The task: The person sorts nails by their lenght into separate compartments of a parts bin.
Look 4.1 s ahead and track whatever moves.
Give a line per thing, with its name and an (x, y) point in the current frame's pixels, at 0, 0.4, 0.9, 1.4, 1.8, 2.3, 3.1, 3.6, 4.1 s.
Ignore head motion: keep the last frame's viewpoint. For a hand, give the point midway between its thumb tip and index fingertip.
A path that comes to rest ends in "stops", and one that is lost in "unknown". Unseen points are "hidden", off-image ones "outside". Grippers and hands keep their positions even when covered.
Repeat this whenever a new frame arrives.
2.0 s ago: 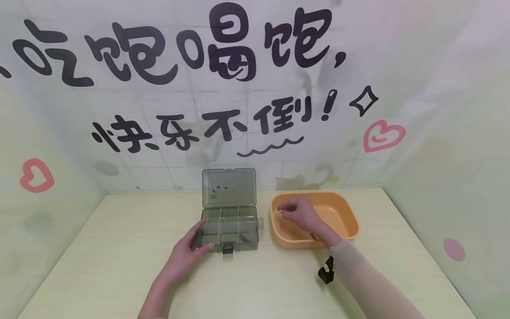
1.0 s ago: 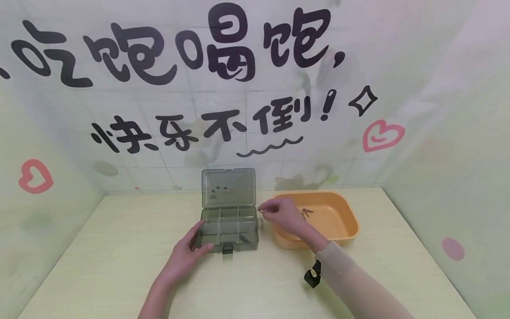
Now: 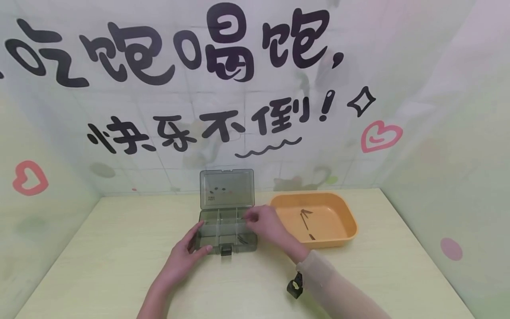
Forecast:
long dark nail: (244, 218) (241, 222) (241, 223) (243, 239) stops
right hand: (238, 221) (236, 224) (236, 224) (247, 216) (258, 215) (276, 211) (297, 214) (297, 217) (295, 219)

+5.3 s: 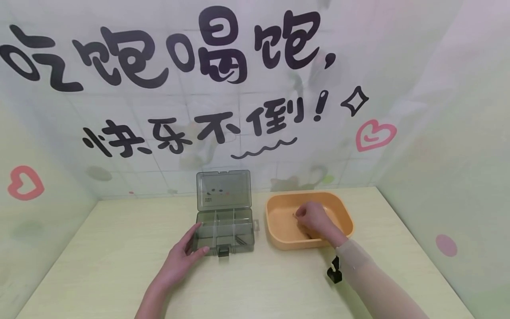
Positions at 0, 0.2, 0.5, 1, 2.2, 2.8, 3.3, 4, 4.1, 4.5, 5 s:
long dark nail: (296, 216) (295, 213) (291, 210) (284, 210) (263, 213) (255, 212) (246, 218) (242, 222) (242, 222) (241, 239) (241, 239)
right hand: (289, 217) (288, 215) (285, 212) (277, 212) (258, 216) (251, 216) (241, 220) stops

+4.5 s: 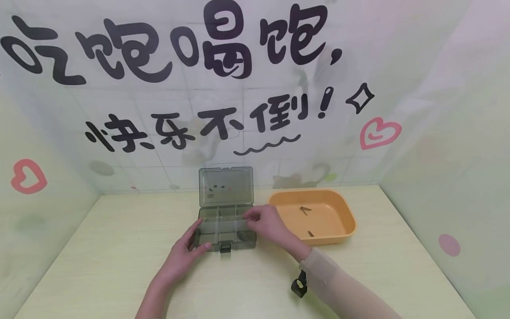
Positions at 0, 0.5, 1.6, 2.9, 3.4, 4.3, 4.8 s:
right hand: (239, 220) (241, 218) (277, 213) (298, 212) (300, 228) stops

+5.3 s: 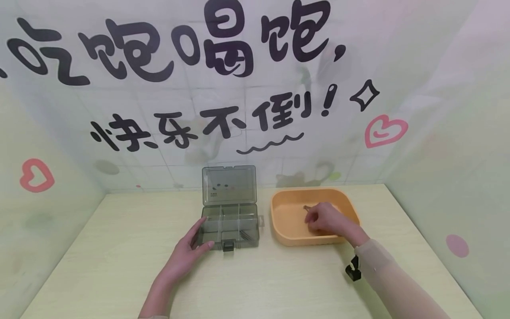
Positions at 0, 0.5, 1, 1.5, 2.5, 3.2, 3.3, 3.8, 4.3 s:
short dark nail: (307, 222) (302, 213) (293, 205) (278, 204) (236, 215) (226, 221) (227, 221) hidden hidden
right hand: (302, 225) (296, 214) (287, 208) (272, 205) (231, 217) (220, 224) (221, 223) (224, 221) (238, 218)

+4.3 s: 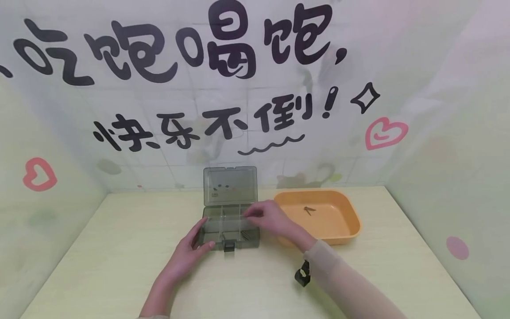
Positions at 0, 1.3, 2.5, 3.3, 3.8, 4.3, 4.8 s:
short dark nail: (306, 235) (306, 235) (306, 234) (304, 232) (302, 225) (295, 215) (285, 207)
right hand: (239, 218) (292, 221) (298, 233) (296, 230) (298, 227) (289, 218) (279, 210)

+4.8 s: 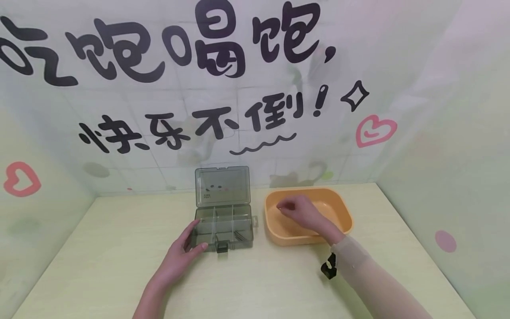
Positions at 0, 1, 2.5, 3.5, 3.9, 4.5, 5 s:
short dark nail: (277, 206) (252, 205) (219, 221) hidden hidden hidden hidden
right hand: (272, 209) (247, 208) (214, 223) (228, 216) (247, 210) (278, 205) (289, 206)

